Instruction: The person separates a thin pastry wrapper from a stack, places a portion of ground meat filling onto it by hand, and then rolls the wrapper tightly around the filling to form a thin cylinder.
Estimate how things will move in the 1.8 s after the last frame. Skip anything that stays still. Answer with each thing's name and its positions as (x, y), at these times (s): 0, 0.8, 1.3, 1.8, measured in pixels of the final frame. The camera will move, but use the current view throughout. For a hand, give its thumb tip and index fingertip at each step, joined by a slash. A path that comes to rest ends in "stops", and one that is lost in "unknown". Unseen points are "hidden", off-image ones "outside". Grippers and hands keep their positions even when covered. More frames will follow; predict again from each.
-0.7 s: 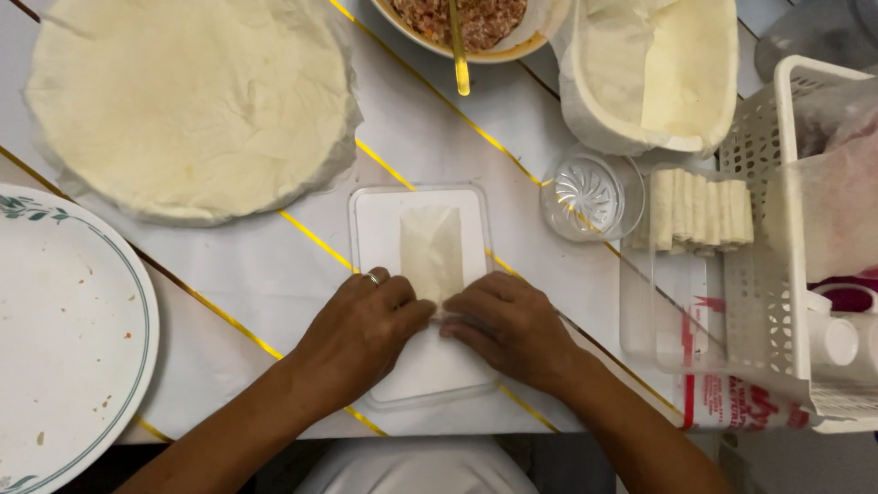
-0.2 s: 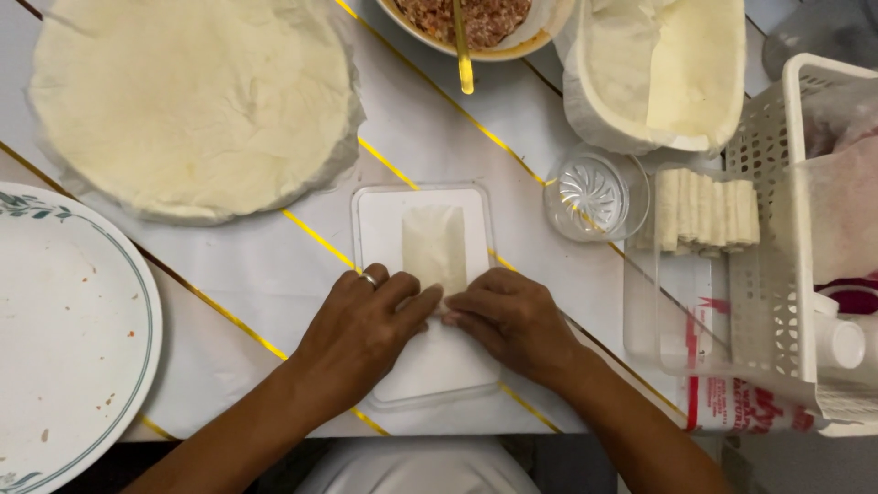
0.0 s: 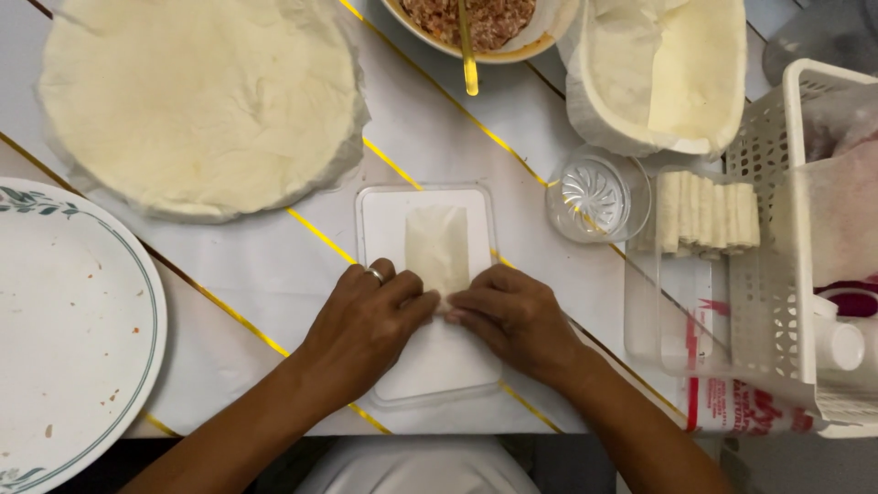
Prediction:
right hand: (456, 311)/(453, 303) (454, 313)/(445, 299) (477, 285)/(471, 286) (461, 313)/(455, 306)

